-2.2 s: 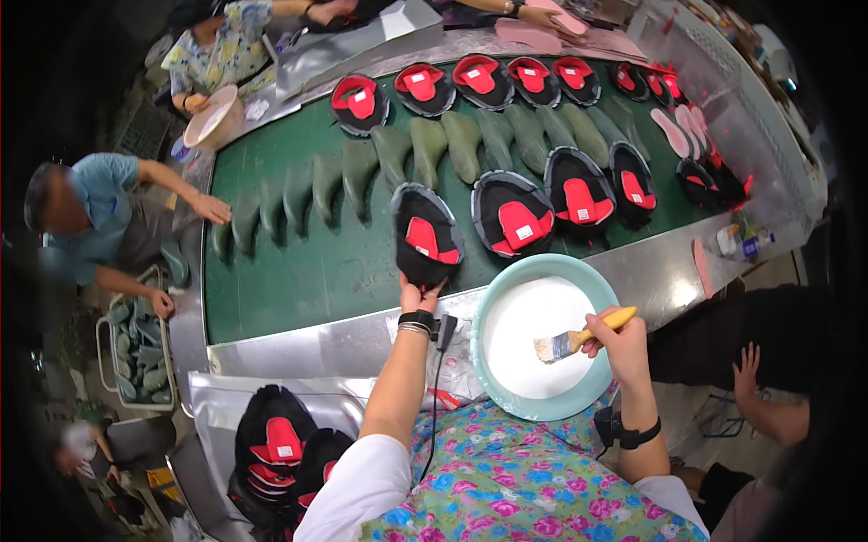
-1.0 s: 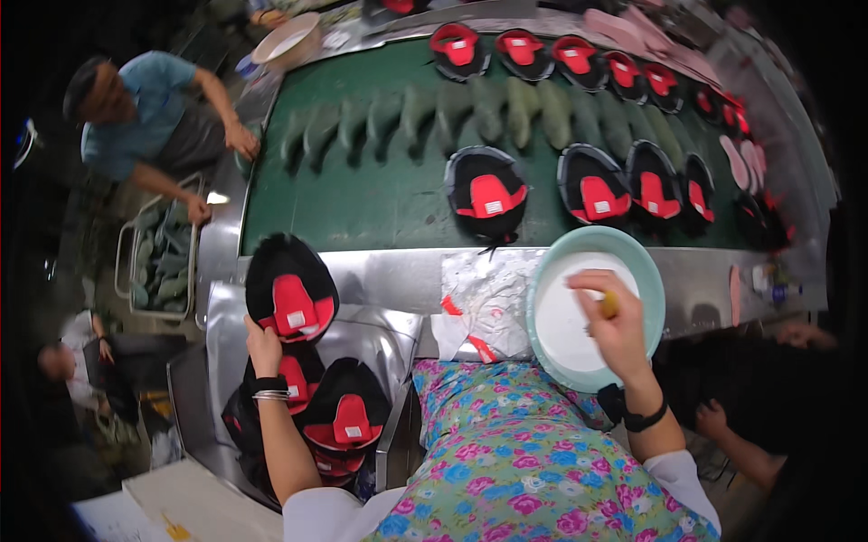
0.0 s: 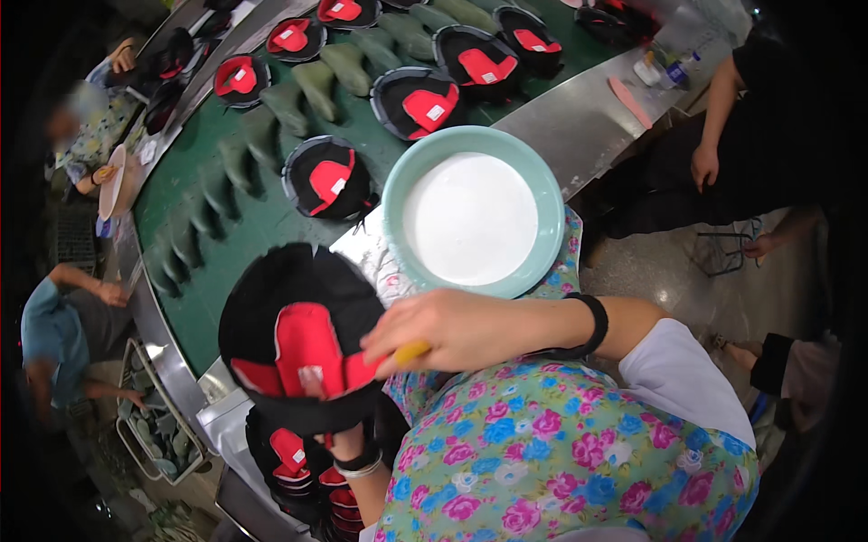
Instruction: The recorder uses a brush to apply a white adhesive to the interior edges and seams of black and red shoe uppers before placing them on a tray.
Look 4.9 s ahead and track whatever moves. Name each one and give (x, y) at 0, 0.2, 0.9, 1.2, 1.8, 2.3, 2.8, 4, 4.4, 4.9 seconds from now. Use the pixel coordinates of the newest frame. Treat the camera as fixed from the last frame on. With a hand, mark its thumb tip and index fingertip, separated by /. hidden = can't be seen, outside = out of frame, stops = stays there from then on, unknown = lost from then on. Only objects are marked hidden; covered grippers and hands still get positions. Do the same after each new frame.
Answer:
yellow-handled glue brush: (410, 352) (498, 218) (448, 254) (479, 245) (449, 319) (347, 286) (308, 359) (445, 218) (449, 220) (468, 195)
black and red shoe upper: (327, 179) (327, 179) (327, 179) (327, 179) (327, 179) (327, 179) (327, 179) (327, 179) (344, 171) (341, 144)
black and red shoe upper: (304, 339) (381, 375) (416, 326) (400, 326) (352, 316) (386, 360) (400, 375) (271, 218) stops
left hand: (341, 379)/(315, 373) (365, 410)/(361, 391) (395, 342)/(389, 321) (377, 351)/(367, 328) (346, 347)/(329, 323) (356, 361)/(351, 352) (356, 364)/(361, 355) (305, 239)/(318, 241) (344, 212)/(340, 200) (329, 189)/(333, 189)
right hand: (404, 365)/(381, 346) (482, 221)/(486, 214) (458, 257)/(453, 239) (472, 248)/(483, 243) (448, 329)/(452, 317) (359, 294)/(355, 280) (322, 372)/(308, 358) (450, 208)/(453, 209) (453, 210)/(457, 208) (467, 186)/(475, 152)

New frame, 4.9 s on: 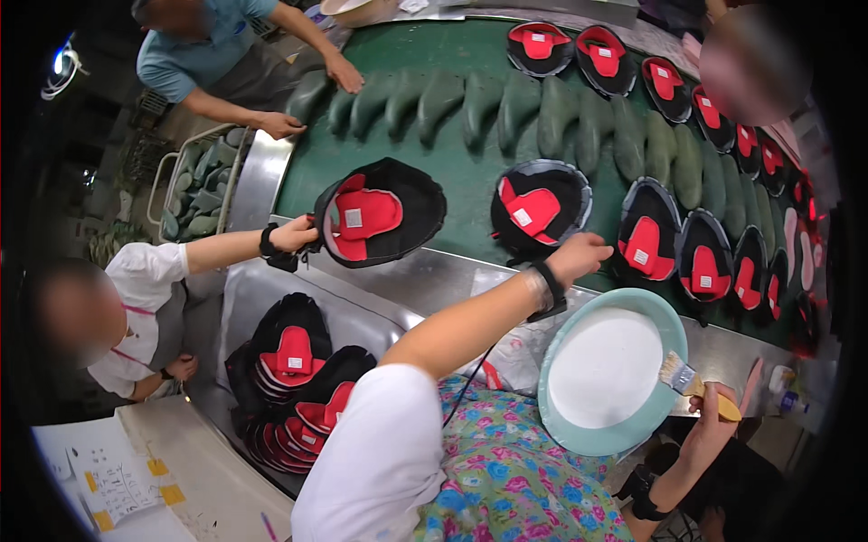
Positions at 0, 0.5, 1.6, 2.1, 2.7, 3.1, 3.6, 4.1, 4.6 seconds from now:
yellow-handled glue brush: (698, 388) (697, 414) (530, 411) (579, 441) (613, 407) (599, 389) (609, 386) (601, 388) (588, 403)
black and red shoe upper: (378, 213) (378, 213) (479, 231) (431, 310) (422, 412) (438, 385) (459, 387) (355, 335) (348, 335)
left hand: (606, 247)/(596, 242) (317, 196)/(312, 170) (423, 312)/(438, 262) (391, 370)/(390, 346) (434, 444)/(440, 419) (418, 417)/(434, 392) (413, 404)/(420, 362) (315, 364)/(283, 328) (317, 375)/(283, 342)
right hand: (708, 388)/(723, 368) (716, 387)/(701, 387) (508, 410)/(514, 394) (556, 432)/(559, 414) (612, 393)/(603, 388) (596, 387)/(598, 382) (602, 387)/(606, 382) (598, 387)/(601, 379) (588, 406)/(593, 398)

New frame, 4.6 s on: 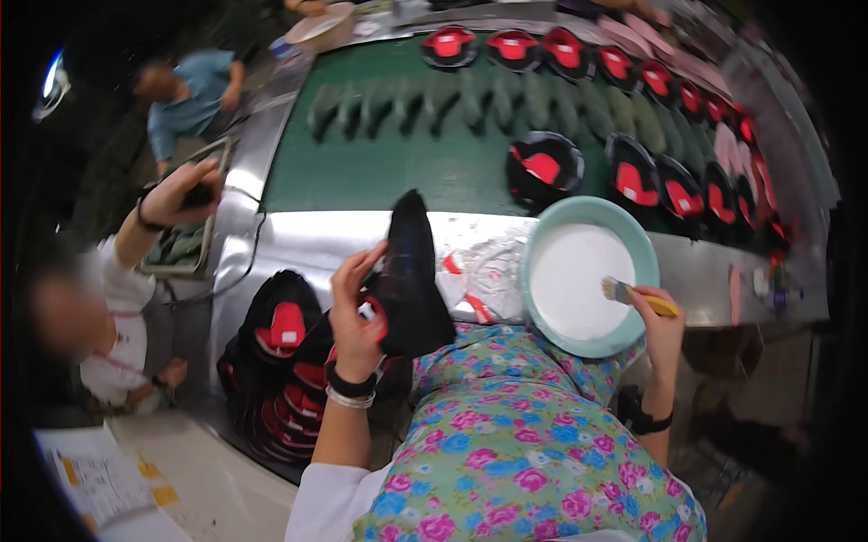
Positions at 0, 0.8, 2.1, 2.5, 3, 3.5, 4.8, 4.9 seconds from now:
yellow-handled glue brush: (637, 297) (607, 285) (630, 256) (613, 262) (713, 369) (736, 406) hidden hidden
black and red shoe upper: (407, 280) (496, 297) (496, 243) (585, 336) (638, 364) (679, 281) (738, 171) (757, 187)
left hand: (396, 296)/(367, 253) (461, 314)/(471, 282) (457, 225)/(468, 222) (552, 298)/(570, 275) (610, 341)/(614, 325) (652, 294)/(652, 270) (744, 187)/(740, 181) (752, 190)/(753, 189)
right hand: (638, 297)/(640, 293) (604, 287)/(606, 283) (626, 253)/(630, 255) (616, 289)/(615, 265) (720, 359)/(715, 363) (742, 402)/(738, 404) (785, 378)/(779, 385) (776, 407)/(771, 412)

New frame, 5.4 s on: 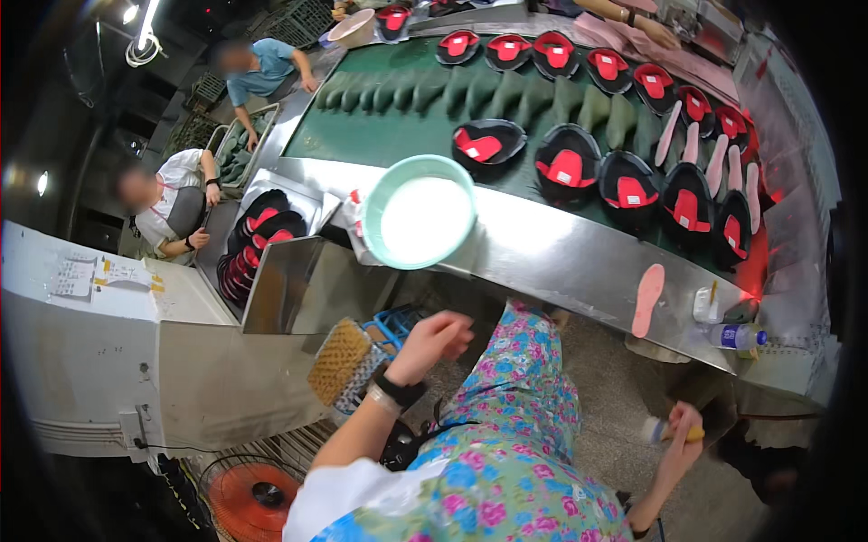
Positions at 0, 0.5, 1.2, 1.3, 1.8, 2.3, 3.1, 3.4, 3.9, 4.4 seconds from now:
yellow-handled glue brush: (671, 432) (571, 291) (322, 215) (326, 237) (302, 288) (357, 249) (415, 222) (358, 201) (338, 222) (322, 179)
black and red shoe upper: (278, 233) (265, 240) (287, 187) (294, 185) (288, 245) (293, 278) (318, 240) (327, 234) (324, 212) (324, 235)
left hand: (460, 323)/(469, 323) (246, 243)/(240, 241) (253, 217)/(250, 198) (260, 224)/(260, 208) (295, 288)/(292, 272) (297, 273)/(314, 264) (309, 252)/(316, 234) (319, 244)/(327, 226) (312, 224)/(314, 209) (312, 218)/(327, 222)
right hand: (689, 411)/(679, 411) (553, 277)/(553, 270) (316, 222)/(312, 190) (306, 253)/(294, 226) (289, 304)/(287, 278) (338, 248)/(358, 244) (413, 223)/(417, 219) (360, 205)/(365, 197) (335, 217)/(346, 223) (321, 179)/(326, 175)

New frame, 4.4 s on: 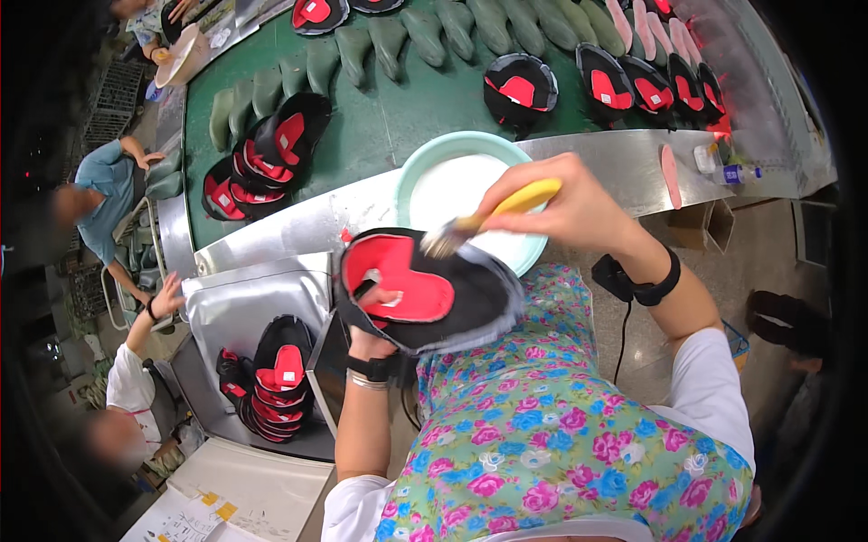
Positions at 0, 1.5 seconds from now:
yellow-handled glue brush: (488, 217) (572, 117)
black and red shoe upper: (427, 290) (471, 97)
left hand: (377, 280)/(394, 269) (494, 127)/(488, 122)
right hand: (494, 220)/(489, 207) (560, 124)/(556, 119)

